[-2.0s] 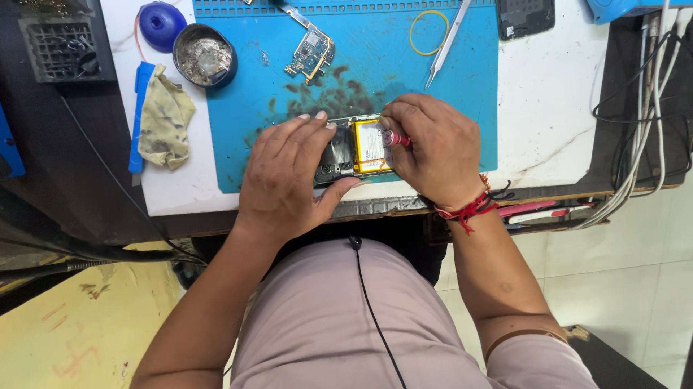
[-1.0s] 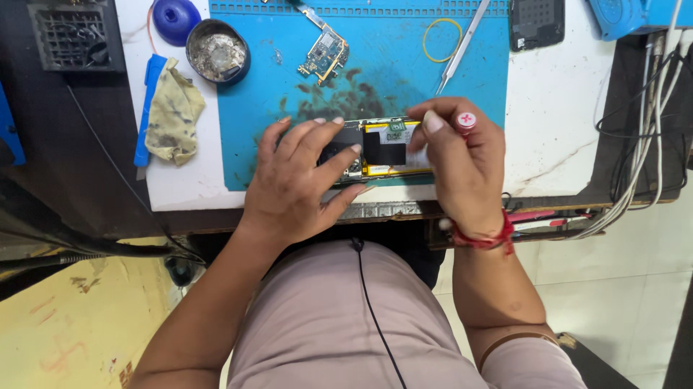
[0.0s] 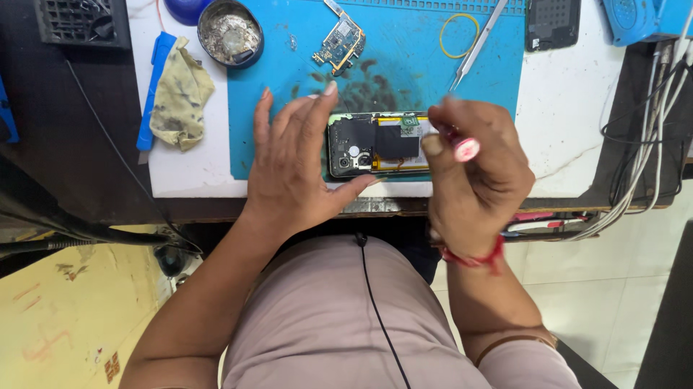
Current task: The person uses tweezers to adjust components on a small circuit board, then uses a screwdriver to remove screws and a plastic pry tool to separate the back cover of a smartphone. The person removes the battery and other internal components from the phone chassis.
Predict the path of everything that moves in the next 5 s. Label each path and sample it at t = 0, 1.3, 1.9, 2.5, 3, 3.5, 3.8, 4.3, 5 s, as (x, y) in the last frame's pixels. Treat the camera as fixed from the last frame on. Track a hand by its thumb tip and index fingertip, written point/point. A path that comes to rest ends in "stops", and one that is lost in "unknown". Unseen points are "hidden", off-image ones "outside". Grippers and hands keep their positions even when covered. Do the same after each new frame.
red precision screwdriver: (457, 143) (459, 186) (425, 187) (403, 179) (392, 178) (383, 175) (393, 173) (386, 164) (400, 141)
left hand: (372, 183)/(329, 88) (376, 188)/(325, 87) (374, 183)/(329, 89) (372, 182)/(330, 88) (378, 179)/(330, 87) (378, 178)/(330, 87) (373, 183)/(330, 87) (373, 183)/(330, 87) (317, 134)/(317, 114)
right hand: (427, 145)/(450, 114) (457, 194)/(480, 175) (438, 197)/(475, 187) (402, 179)/(432, 180) (389, 181)/(391, 179) (393, 184)/(392, 177) (401, 180)/(407, 164) (404, 177)/(409, 160) (417, 146)/(450, 124)

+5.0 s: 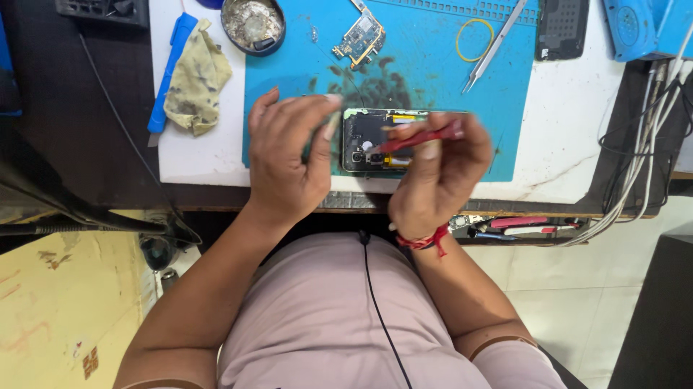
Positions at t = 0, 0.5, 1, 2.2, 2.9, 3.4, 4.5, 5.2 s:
opened smartphone: (407, 140) (407, 140) (407, 140) (407, 140) (407, 140) (406, 142) (405, 120) (399, 110)
red precision screwdriver: (417, 138) (390, 157) (384, 164) (367, 155) (404, 115) (445, 43) (456, 33) (456, 33)
left hand: (333, 128)/(336, 107) (326, 125)/(317, 90) (325, 127)/(318, 90) (319, 124)/(316, 90) (362, 157)/(355, 131) (376, 182)/(345, 78) (357, 200)/(360, 187) (332, 127)/(316, 84)
right hand: (432, 145)/(468, 123) (392, 165)/(418, 147) (388, 172)/(413, 161) (361, 168)/(362, 160) (423, 121)/(451, 97) (428, 90)/(433, 60) (434, 120)/(429, 106) (433, 135)/(433, 114)

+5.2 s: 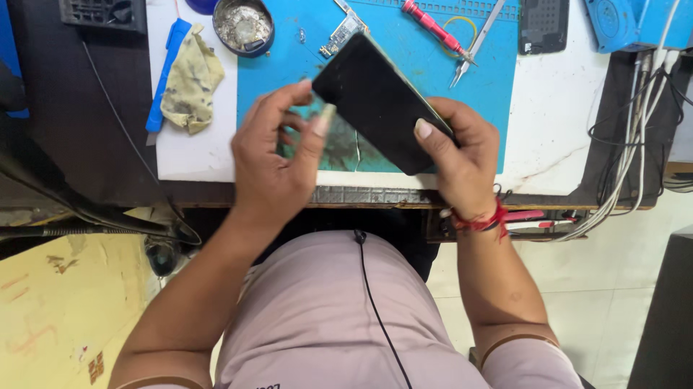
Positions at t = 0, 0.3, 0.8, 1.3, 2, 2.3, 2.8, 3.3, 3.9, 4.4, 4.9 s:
opened smartphone: (384, 104) (334, 116) (341, 128) (352, 146) (361, 121) (362, 122) (365, 120) (361, 124) (356, 110) (354, 115) (346, 127)
blue utility knife: (166, 79) (166, 79) (166, 79) (166, 79) (166, 79) (166, 79) (166, 79) (166, 79) (144, 113) (267, 54) (478, 121)
left hand: (320, 121)/(303, 81) (347, 109)/(351, 74) (342, 103)/(354, 100) (344, 108)/(364, 113) (357, 98)/(368, 91) (360, 98)/(371, 92) (363, 95)/(372, 92) (363, 100)/(370, 88) (354, 83)/(373, 59) (351, 84)/(364, 78) (347, 92)/(360, 98)
right hand: (419, 128)/(419, 108) (350, 180)/(357, 145) (454, 75)/(470, 58) (459, 88)/(468, 83) (413, 146)/(434, 165) (421, 129)/(439, 148) (406, 138)/(426, 156) (414, 197)/(425, 196) (148, 101)/(146, 85) (236, 45)/outside (454, 112)/(451, 99)

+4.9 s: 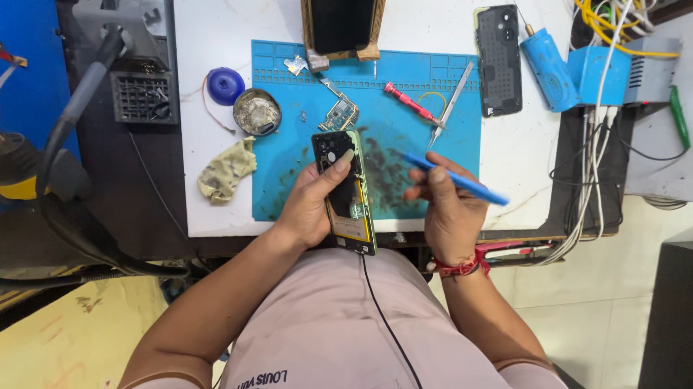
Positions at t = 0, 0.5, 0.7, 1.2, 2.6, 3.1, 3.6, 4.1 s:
opened smartphone: (343, 192) (345, 192) (347, 192) (348, 191) (356, 199) (354, 190) (340, 186) (348, 194)
blue utility knife: (453, 177) (426, 186) (435, 183) (428, 187) (396, 154) (397, 124) (401, 120) (452, 44)
small black SIM tray: hidden hidden hidden hidden hidden (381, 149) (392, 137) (395, 135)
left hand: (343, 161)/(354, 163) (342, 161)/(353, 157) (345, 163)/(355, 160) (347, 165)/(357, 159) (361, 169)/(370, 166) (356, 159)/(362, 153) (344, 162)/(345, 150) (356, 174)/(356, 158)
right hand: (431, 173)/(429, 159) (387, 169)/(390, 150) (390, 169)/(393, 152) (382, 168)/(383, 154) (375, 175)/(391, 161) (383, 153)/(385, 143) (397, 129)/(405, 121) (408, 115)/(408, 95)

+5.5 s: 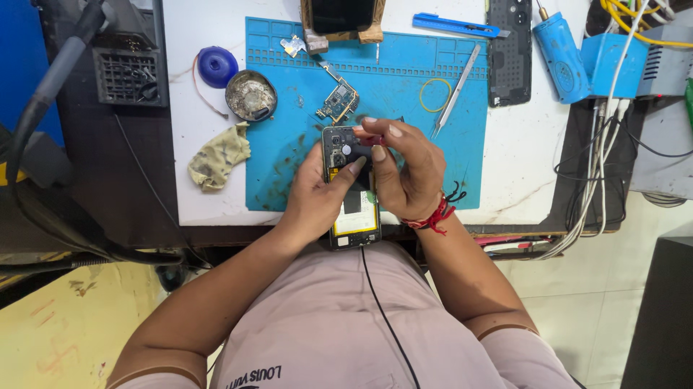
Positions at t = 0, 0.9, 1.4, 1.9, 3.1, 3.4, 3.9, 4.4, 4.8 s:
red precision screwdriver: (375, 139) (377, 128) (381, 123) (374, 122) (388, 120) (385, 120) (427, 120) (423, 103) (423, 103)
left hand: (358, 164)/(358, 139) (357, 166)/(357, 142) (358, 166)/(358, 143) (351, 160)/(356, 146) (355, 162)/(359, 145) (356, 163)/(358, 146) (357, 165)/(360, 148) (364, 172)/(362, 146) (352, 189)/(378, 157)
right hand: (379, 144)/(386, 126) (386, 128)/(396, 100) (393, 127)/(396, 99) (387, 121)/(396, 90) (400, 118)/(424, 88) (403, 117)/(426, 89) (441, 118)/(477, 92) (392, 123)/(402, 107) (394, 178)/(426, 157)

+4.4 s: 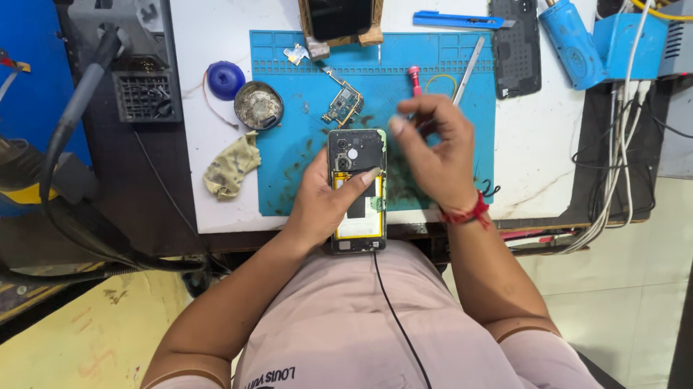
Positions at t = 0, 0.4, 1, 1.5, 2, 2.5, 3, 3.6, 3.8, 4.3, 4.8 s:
opened smartphone: (357, 191) (365, 184) (367, 179) (354, 176) (348, 170) (359, 172) (364, 163) (364, 148) (374, 139) (378, 193) (375, 204)
left hand: (372, 173)/(369, 147) (360, 190)/(383, 157) (344, 188)/(386, 159) (347, 182)/(383, 162) (361, 176)/(384, 154) (372, 180)/(380, 167) (360, 172)/(357, 162) (365, 164)/(353, 155) (386, 163)/(381, 152) (340, 144)/(406, 158) (348, 158)/(407, 178)
right hand: (398, 123)/(407, 105) (401, 177)/(432, 154) (403, 177)/(433, 164) (404, 180)/(427, 172) (395, 182)/(422, 165) (401, 177)/(426, 171) (404, 168)/(421, 158) (394, 156)/(421, 121) (414, 139)/(433, 104) (392, 156)/(408, 134) (395, 173)/(419, 158)

